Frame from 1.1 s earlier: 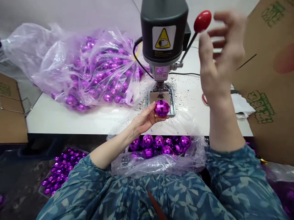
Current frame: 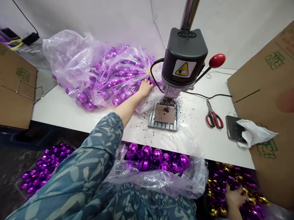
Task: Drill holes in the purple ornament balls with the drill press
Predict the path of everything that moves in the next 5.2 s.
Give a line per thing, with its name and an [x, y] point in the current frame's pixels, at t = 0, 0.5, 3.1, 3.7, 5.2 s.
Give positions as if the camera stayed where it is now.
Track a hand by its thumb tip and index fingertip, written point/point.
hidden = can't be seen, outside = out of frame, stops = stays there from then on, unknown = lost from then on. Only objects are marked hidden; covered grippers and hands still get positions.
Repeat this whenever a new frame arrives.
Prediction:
drill press lever with red knob: [213, 65] [213, 65] hidden [199, 100] hidden
purple faceted ornament ball: [150, 82] [158, 112] [166, 111] [166, 111] [173, 165]
left hand: [151, 90]/[154, 87] [157, 107]/[159, 107] [168, 116]/[165, 107] [168, 116]/[165, 107] [166, 156]/[172, 151]
right hand: [229, 177]/[238, 183] [212, 169]/[217, 173] unknown

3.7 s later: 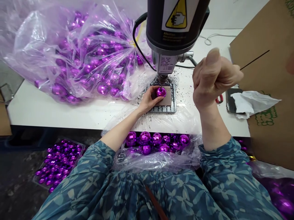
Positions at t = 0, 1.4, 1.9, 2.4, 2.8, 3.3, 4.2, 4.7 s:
drill press lever with red knob: [202, 70] hidden [213, 39] [213, 39] [211, 38] [211, 38] [217, 23] [222, 10]
purple faceted ornament ball: [161, 92] [174, 146] stops
purple faceted ornament ball: hidden hidden hidden [138, 65] [142, 82] [152, 93] [156, 105] [164, 109]
left hand: [164, 97]/[160, 88] [166, 139]/[172, 133] [142, 75]/[142, 71] [140, 71]/[141, 63] [137, 75]/[143, 78] [149, 89]/[152, 90] [154, 100]/[155, 97] [164, 105]/[163, 101]

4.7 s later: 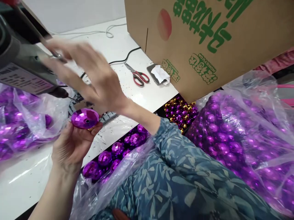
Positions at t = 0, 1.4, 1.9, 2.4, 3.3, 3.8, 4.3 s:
drill press lever with red knob: [21, 13] [21, 13] [21, 13] [21, 13] outside outside hidden
purple faceted ornament ball: hidden hidden [27, 83] [67, 104] [89, 98] [94, 100] [95, 100]
left hand: [75, 117]/[80, 112] [42, 103]/[46, 91] [33, 89]/[22, 80] [41, 105]/[52, 103] [87, 103]/[78, 97] [94, 104]/[84, 99] [96, 104]/[84, 99]

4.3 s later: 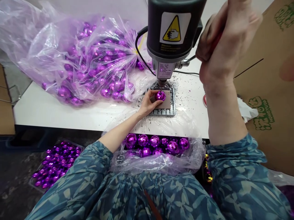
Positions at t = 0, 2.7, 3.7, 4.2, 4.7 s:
purple faceted ornament ball: [160, 96] [163, 146] stops
left hand: [163, 101]/[158, 93] [138, 86]/[134, 86] [157, 98]/[155, 90] [162, 101]/[159, 92] [163, 102]/[159, 92]

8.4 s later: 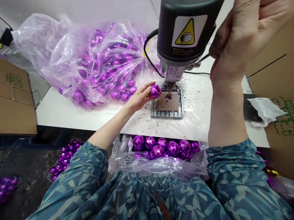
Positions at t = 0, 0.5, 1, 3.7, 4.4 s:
purple faceted ornament ball: [155, 91] [165, 96] [168, 98] [142, 154] [142, 154]
left hand: [153, 88]/[155, 83] [166, 101]/[164, 92] [170, 105]/[168, 93] [147, 106]/[151, 104] [147, 84]/[142, 79]

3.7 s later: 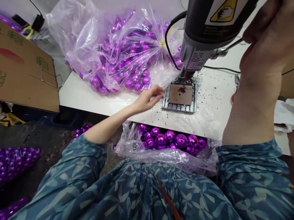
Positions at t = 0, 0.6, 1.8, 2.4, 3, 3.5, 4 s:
drill press lever with red knob: hidden hidden [258, 32] [257, 32] [254, 43] [244, 61] [238, 68]
purple faceted ornament ball: hidden hidden [176, 89] [181, 91] stops
left hand: [161, 96]/[165, 95] [160, 77]/[156, 71] [178, 94]/[177, 83] [181, 98]/[181, 86] stops

